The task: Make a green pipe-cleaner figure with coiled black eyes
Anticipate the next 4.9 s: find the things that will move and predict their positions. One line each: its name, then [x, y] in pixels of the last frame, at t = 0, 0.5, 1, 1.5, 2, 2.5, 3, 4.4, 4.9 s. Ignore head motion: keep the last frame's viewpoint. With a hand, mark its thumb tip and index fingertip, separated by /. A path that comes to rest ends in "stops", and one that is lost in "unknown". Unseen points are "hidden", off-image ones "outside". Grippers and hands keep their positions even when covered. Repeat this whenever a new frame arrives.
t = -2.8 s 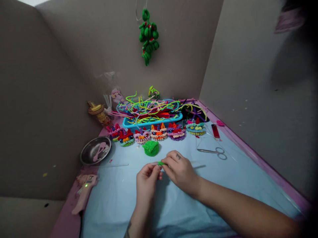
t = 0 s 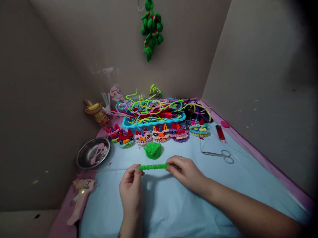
coiled green pipe cleaner: [154, 167] [153, 168] [150, 168] [153, 171] [159, 176] [160, 173] hidden [160, 165] [162, 162]
left hand: [139, 169]/[138, 167] [141, 165]/[140, 168] [135, 167]/[135, 158] [146, 182]/[146, 171] [154, 180]/[159, 176] [154, 175]/[156, 178] [163, 180]/[165, 176] [151, 166]/[152, 166] [155, 164]/[156, 166]
right hand: [168, 167]/[166, 167] [168, 171]/[168, 175] [165, 170]/[163, 172] [168, 169]/[166, 171] [166, 175]/[164, 177] [167, 171]/[164, 172] [166, 176]/[165, 185] [172, 168]/[172, 174] [174, 160]/[172, 160]

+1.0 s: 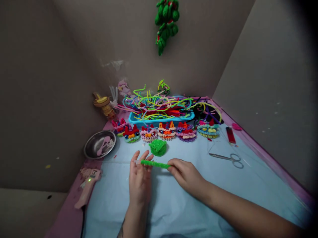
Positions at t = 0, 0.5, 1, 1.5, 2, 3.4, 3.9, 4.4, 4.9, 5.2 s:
coiled green pipe cleaner: [155, 164] [158, 167] [163, 173] [164, 169] hidden [165, 161] [168, 159] [171, 163] stops
left hand: [140, 162]/[140, 153] [151, 176]/[151, 166] [158, 176]/[163, 172] [158, 170]/[160, 174] [168, 177]/[170, 173] [156, 162]/[158, 162] [160, 160]/[161, 162] [167, 163]/[167, 165] [167, 166]/[168, 165] [167, 166]/[165, 170]
right hand: [170, 167]/[168, 169] [173, 166]/[171, 168] [171, 172]/[168, 174] [172, 169]/[169, 169] [171, 173]/[169, 182] [177, 166]/[176, 172] [180, 158]/[177, 158] [176, 165]/[175, 169] [173, 167]/[169, 168] [174, 169]/[173, 170]

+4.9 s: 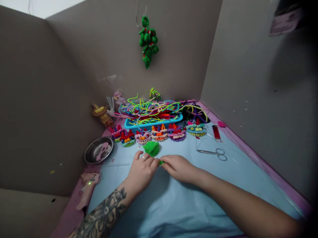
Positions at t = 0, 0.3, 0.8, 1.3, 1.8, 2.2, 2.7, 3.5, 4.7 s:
coiled green pipe cleaner: [160, 163] [159, 161] [157, 159] [155, 156] [149, 158] [144, 157] [132, 162] [126, 157] [155, 159]
thin metal rod: hidden hidden hidden hidden [162, 162] [158, 162] [155, 170] hidden [193, 144]
left hand: [157, 164]/[158, 163] [158, 164]/[156, 168] [156, 166]/[157, 171] [152, 156]/[152, 145] [136, 154]/[140, 152] [130, 151]/[133, 150] [124, 154]/[134, 166] [129, 157]/[130, 152] [146, 162]/[145, 158]
right hand: [163, 165]/[159, 166] [164, 166]/[164, 168] [160, 168]/[162, 170] [163, 159]/[162, 161] [162, 163]/[161, 169] [160, 164]/[158, 168] [158, 174]/[160, 178] [191, 142]/[193, 146] [159, 162]/[158, 159]

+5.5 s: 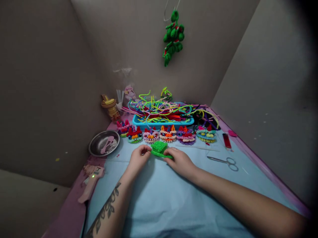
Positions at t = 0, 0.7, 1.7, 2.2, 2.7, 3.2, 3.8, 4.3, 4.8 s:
coiled green pipe cleaner: [161, 155] [161, 156] [165, 150] [170, 149] [170, 153] [174, 150] [175, 152] stops
green woven pipe-cleaner figure: [159, 147] [159, 147] [160, 145] [164, 145] [164, 146] [164, 147] [167, 149] [166, 147] [165, 146]
left hand: [152, 154]/[152, 152] [151, 155]/[151, 150] [156, 152]/[153, 150] [162, 146]/[157, 147] [162, 146]/[156, 150] [164, 149]/[158, 146] [162, 146]/[160, 148] [166, 150]/[160, 148] [167, 150]/[161, 148]
right hand: [166, 160]/[164, 157] [164, 158]/[163, 157] [166, 151]/[166, 150] [170, 151]/[171, 146] [169, 154]/[168, 153] [173, 153]/[172, 149] [172, 153]/[170, 151] [174, 153]/[173, 154] [173, 153]/[172, 154]

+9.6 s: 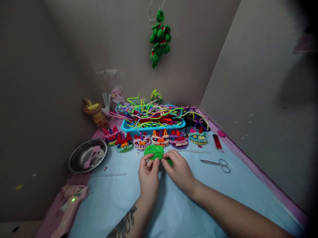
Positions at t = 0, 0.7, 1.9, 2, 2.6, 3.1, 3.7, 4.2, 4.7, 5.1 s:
coiled green pipe cleaner: [168, 161] hidden hidden hidden hidden [165, 159] [165, 161] [165, 177] [162, 177] [161, 174]
right hand: [164, 159]/[163, 161] [163, 159]/[161, 161] [161, 160]/[159, 160] [162, 159]/[159, 160] [162, 158]/[160, 158] [164, 159]/[160, 157] [164, 161]/[160, 160] [163, 162]/[160, 164] [161, 164]/[157, 166] [164, 160]/[162, 160]

